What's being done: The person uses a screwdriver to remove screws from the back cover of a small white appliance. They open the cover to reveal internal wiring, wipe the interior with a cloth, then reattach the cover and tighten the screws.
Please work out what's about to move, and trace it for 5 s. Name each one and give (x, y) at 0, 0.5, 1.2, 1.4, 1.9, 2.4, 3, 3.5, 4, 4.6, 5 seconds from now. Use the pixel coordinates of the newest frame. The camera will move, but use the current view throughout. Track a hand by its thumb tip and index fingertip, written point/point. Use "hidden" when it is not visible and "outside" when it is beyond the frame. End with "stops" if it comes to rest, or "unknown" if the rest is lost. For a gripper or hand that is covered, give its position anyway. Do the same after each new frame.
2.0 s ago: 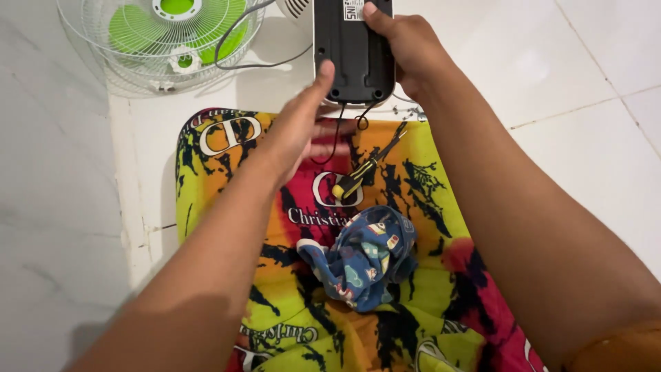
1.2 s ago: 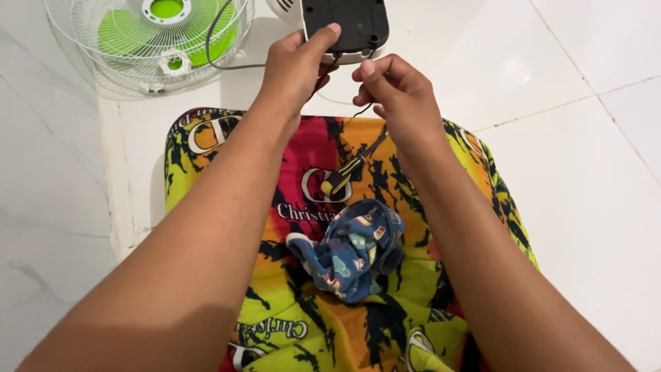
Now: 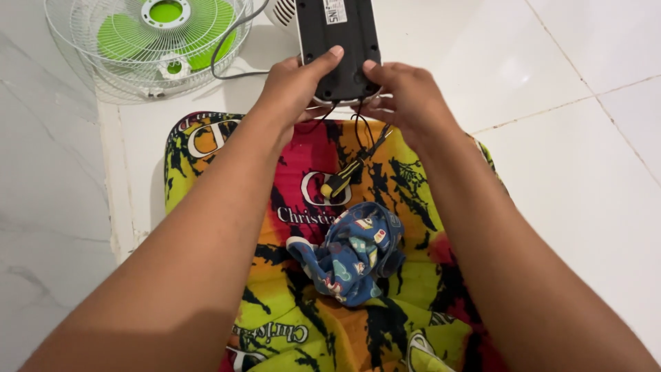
white appliance with black back cover: (339, 43) (335, 59) (347, 57) (348, 60) (348, 61) (349, 68) (346, 70) (344, 69) (348, 65) (346, 67) (344, 69)
left hand: (335, 60)/(330, 73) (330, 70)/(316, 68) (344, 71)/(321, 62) (343, 69)/(322, 62) (344, 70)/(321, 62) (344, 70)/(323, 66) (342, 71)/(318, 66) (340, 69)/(319, 65) (343, 65)/(322, 62) (342, 67)/(321, 64) (339, 71)/(320, 67)
right hand: (370, 64)/(365, 78) (389, 79)/(379, 86) (398, 112)/(399, 109) (392, 120)/(395, 115) (393, 114)/(395, 112) (390, 84)/(389, 88) (377, 100)/(379, 102) (372, 98)/(378, 99) (373, 93)/(381, 92) (359, 131)/(372, 123) (348, 190)/(322, 176)

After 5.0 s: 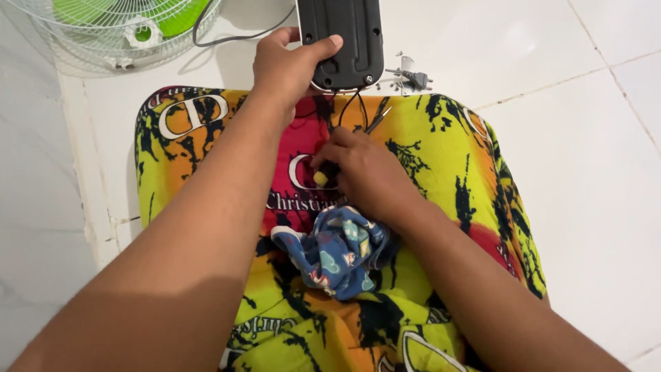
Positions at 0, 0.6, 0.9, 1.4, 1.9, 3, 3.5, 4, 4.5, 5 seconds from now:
white appliance with black back cover: (341, 39) (342, 41) (344, 40) (344, 42) (344, 48) (345, 53) (347, 54) (347, 56) (348, 65) (349, 67)
yellow and black screwdriver: (344, 155) (483, 67) (473, 60) (466, 61) (447, 74) (432, 127) (440, 126) (439, 130) (428, 135) (432, 133)
small silver screw: (369, 79) (369, 79) (369, 79) (373, 90) (372, 99) (371, 108) (373, 108) (374, 109) (375, 119) (374, 122)
left hand: (336, 42)/(313, 36) (338, 46)/(315, 38) (340, 49)/(318, 41) (342, 54)/(318, 46) (342, 64)/(317, 54) (343, 75)/(319, 64) (344, 77)/(320, 65) (346, 77)/(323, 67) (345, 89)/(330, 84) (346, 92)/(331, 87)
right hand: (345, 179)/(316, 164) (504, 55)/(540, 45) (496, 44)/(538, 38) (483, 47)/(525, 37) (433, 67)/(489, 48) (435, 125)/(458, 133) (441, 144)/(469, 121) (437, 146)/(467, 131) (417, 154)/(454, 122) (425, 143)/(450, 138)

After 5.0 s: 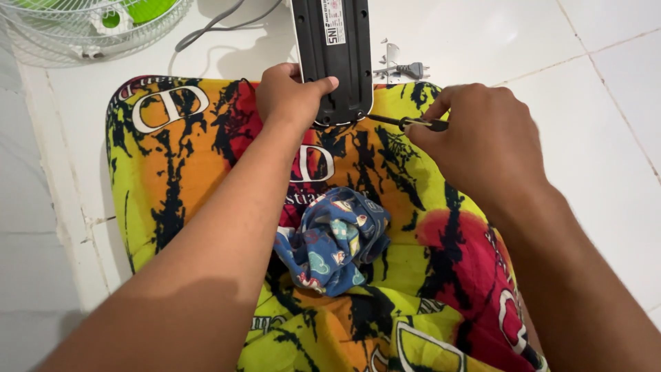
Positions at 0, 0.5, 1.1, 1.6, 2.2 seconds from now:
yellow and black screwdriver: (417, 125) (411, 136) (408, 131) (414, 130) (406, 143)
right hand: (412, 133)/(436, 128) (392, 153)/(425, 122) (405, 136)/(423, 131) (407, 144)/(430, 118) (394, 153)/(417, 153)

